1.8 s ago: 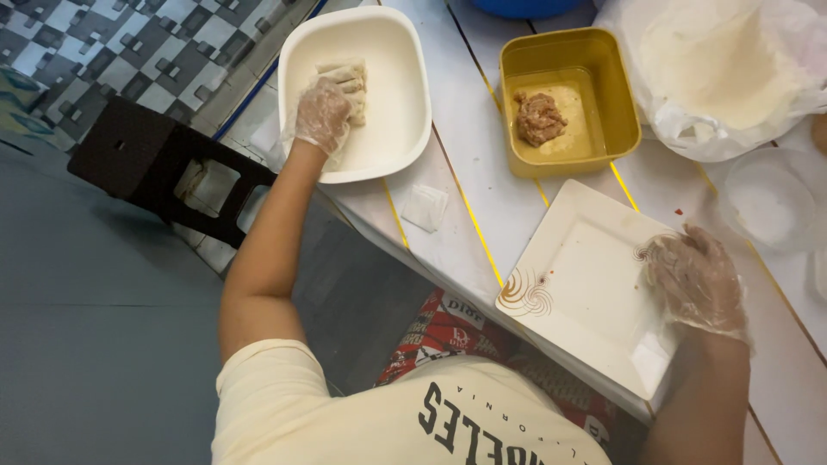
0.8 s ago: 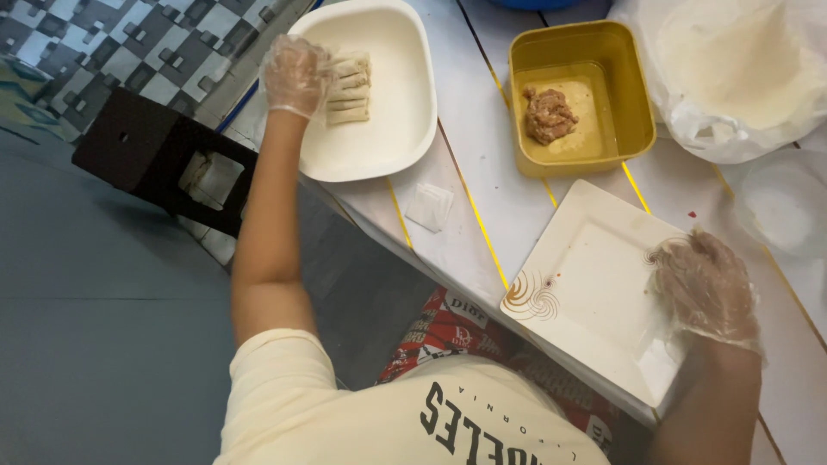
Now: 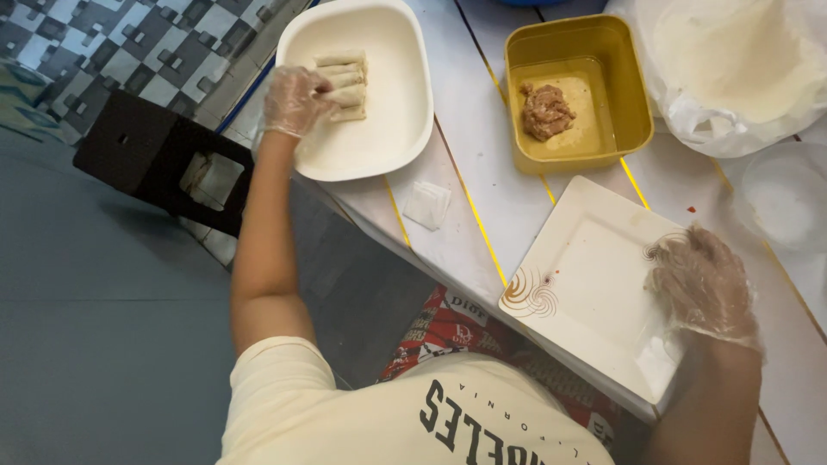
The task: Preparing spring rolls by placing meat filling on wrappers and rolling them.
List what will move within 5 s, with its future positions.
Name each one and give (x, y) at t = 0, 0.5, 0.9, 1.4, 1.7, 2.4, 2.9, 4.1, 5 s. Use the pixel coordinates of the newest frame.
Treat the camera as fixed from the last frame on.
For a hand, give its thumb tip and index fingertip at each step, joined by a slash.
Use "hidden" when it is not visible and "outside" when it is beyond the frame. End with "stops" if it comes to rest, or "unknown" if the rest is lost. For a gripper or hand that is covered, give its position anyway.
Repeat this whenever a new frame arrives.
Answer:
left hand: (333, 101)/(331, 88) (318, 79)/(320, 67) (332, 83)/(333, 73) (328, 87)/(331, 78) (329, 90)/(330, 82) (326, 61)/(327, 50) (332, 69)/(330, 54) (325, 57)/(334, 49) (322, 46)/(335, 45)
right hand: (692, 227)/(679, 254) (692, 230)/(678, 254) (691, 229)/(676, 255) (690, 230)/(682, 259) (690, 230)/(686, 260) (690, 232)/(670, 253) (689, 229)/(670, 254) (689, 230)/(671, 250) (687, 225)/(665, 243)

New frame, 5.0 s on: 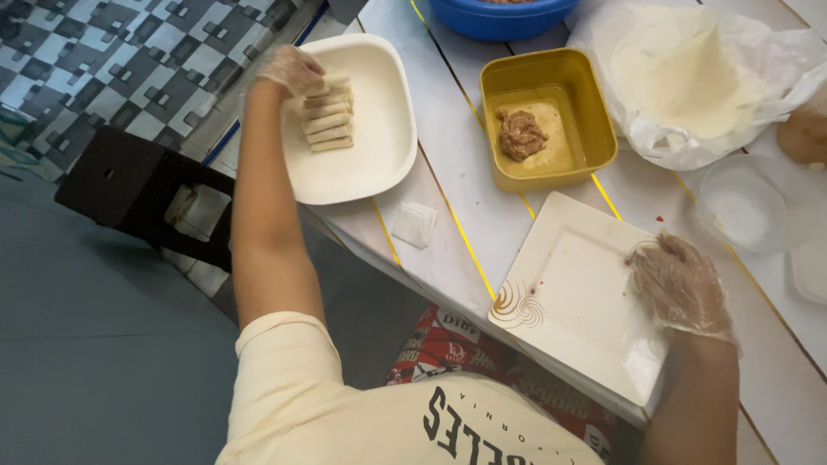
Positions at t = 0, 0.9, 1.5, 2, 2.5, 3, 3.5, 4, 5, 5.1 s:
left hand: (313, 83)/(325, 82) (300, 84)/(319, 88) (315, 82)/(315, 72) (466, 41)/(466, 13) (605, 88)/(627, 75) (317, 83)/(328, 87) (323, 85)/(328, 87) (313, 91)/(321, 86) (323, 97)/(320, 86) (327, 102)/(321, 93)
right hand: (662, 236)/(644, 254) (665, 238)/(642, 253) (654, 263)/(662, 240) (675, 238)/(649, 247) (673, 236)/(656, 252) (674, 240)/(661, 256) (673, 241)/(671, 257) (678, 244)/(671, 253) (667, 234)/(659, 259) (670, 235)/(656, 254)

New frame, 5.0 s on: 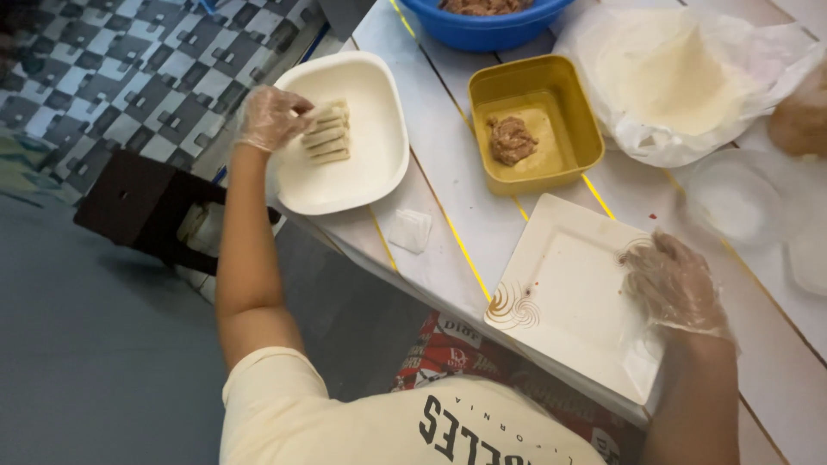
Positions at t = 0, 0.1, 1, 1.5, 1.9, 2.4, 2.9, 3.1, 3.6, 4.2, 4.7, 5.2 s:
left hand: (315, 115)/(312, 105) (319, 120)/(314, 111) (324, 84)/(328, 83) (313, 100)/(315, 98) (314, 102)/(317, 98) (324, 96)/(329, 101) (313, 105)/(314, 97) (321, 118)/(322, 105) (301, 139)/(309, 105) (300, 128)/(307, 107) (291, 122)/(298, 120) (307, 118)/(306, 98)
right hand: (655, 234)/(647, 259) (658, 234)/(645, 253) (666, 243)/(644, 248) (659, 262)/(650, 244) (646, 265)/(637, 252) (658, 254)/(647, 243) (659, 240)/(646, 249) (656, 236)/(638, 252) (653, 254)/(648, 241) (656, 239)/(642, 254) (654, 242)/(642, 252) (655, 250)/(648, 244)

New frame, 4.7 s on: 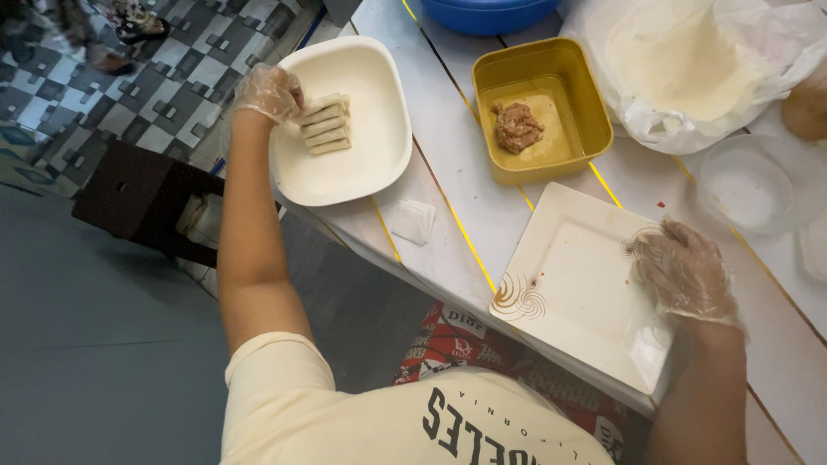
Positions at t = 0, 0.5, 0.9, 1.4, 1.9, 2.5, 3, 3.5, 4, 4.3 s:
wrapped spring roll: hidden hidden hidden hidden hidden hidden (326, 76) (320, 82) (322, 82) (318, 60)
left hand: (294, 109)/(301, 107) (311, 105)/(309, 84) (344, 75)/(333, 59) (343, 88)/(336, 76) (340, 94)/(338, 87) (328, 81)/(337, 78) (327, 77)/(324, 74) (315, 69)/(321, 80) (320, 80)/(324, 81) (313, 62)/(322, 51)
right hand: (668, 231)/(655, 241) (669, 239)/(661, 232) (671, 216)/(650, 230) (666, 212)/(659, 226) (644, 245)/(647, 225) (652, 241)/(655, 223) (666, 217)/(646, 227) (653, 236)/(651, 221) (661, 221)/(652, 220) (682, 228)/(663, 218)

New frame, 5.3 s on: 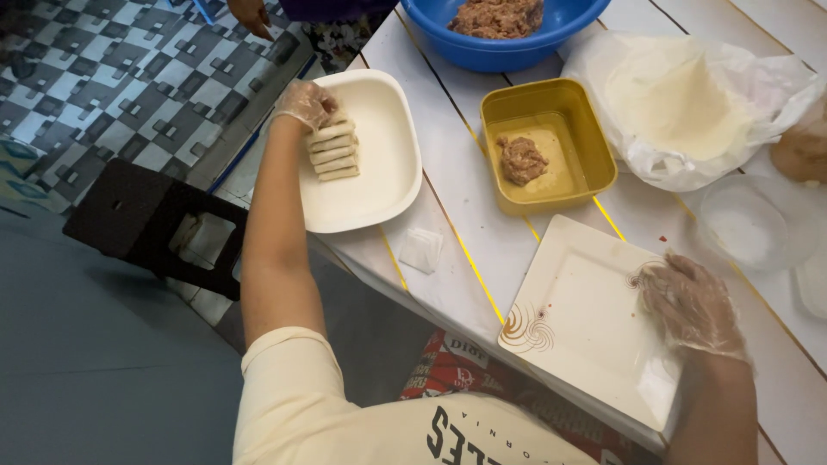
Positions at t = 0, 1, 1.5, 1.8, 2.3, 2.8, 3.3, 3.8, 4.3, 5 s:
wrapped spring roll: (331, 118) (329, 128) (328, 130) (320, 116) (535, 236) (586, 292) (604, 315) (607, 320) (604, 317) (600, 306)
left hand: (323, 116)/(335, 113) (320, 128)/(324, 131) (314, 129)/(313, 131) (315, 116)/(320, 109) (498, 243)/(500, 222) (577, 315)/(582, 290) (588, 331)/(594, 317) (589, 332)/(598, 315) (591, 328)/(597, 311) (587, 320)/(584, 298)
right hand: (670, 284)/(665, 264) (674, 263)/(658, 262) (645, 291)/(648, 269) (672, 275)/(665, 257) (576, 302)/(606, 255) (588, 316)/(603, 300) (606, 334)/(614, 324) (618, 330)/(624, 312) (606, 330)/(616, 318) (611, 323)/(617, 306)

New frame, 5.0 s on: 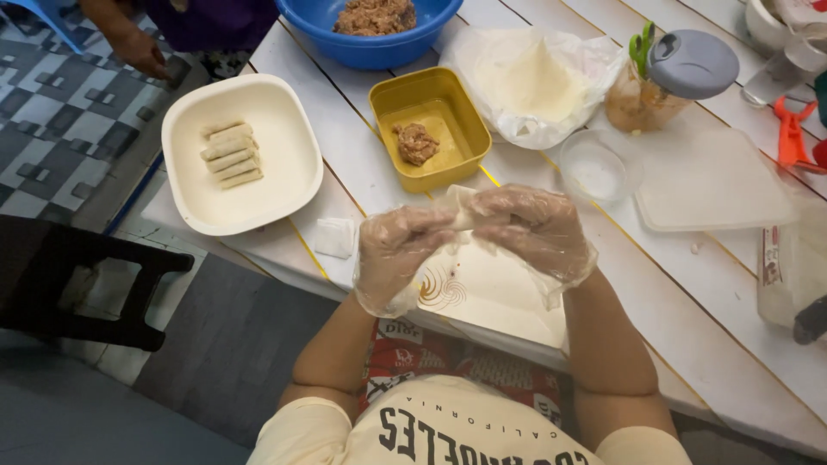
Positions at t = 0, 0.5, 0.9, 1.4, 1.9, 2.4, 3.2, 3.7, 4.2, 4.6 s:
white square dish: (242, 155) (242, 155) (242, 155) (242, 155) (244, 155) (272, 158) (262, 159) stops
wrapped spring roll: (464, 220) (480, 210) (480, 211) (443, 233) (470, 202) (414, 158) (283, 119) (291, 132) (280, 132) (260, 140)
left hand: (458, 236)/(452, 217) (476, 229)/(468, 202) (472, 236)/(469, 218) (435, 251)/(427, 223) (231, 222)/(176, 210) (201, 196)/(201, 187) (190, 208)/(166, 183) (183, 206)/(163, 181) stops
right hand: (474, 231)/(474, 215) (493, 226)/(498, 210) (494, 232)/(495, 212) (468, 254)/(463, 236) (490, 211)/(489, 188) (424, 159)/(429, 143) (287, 117)/(284, 109) (297, 119)/(293, 110) (288, 132)/(287, 123) (262, 147)/(266, 140)

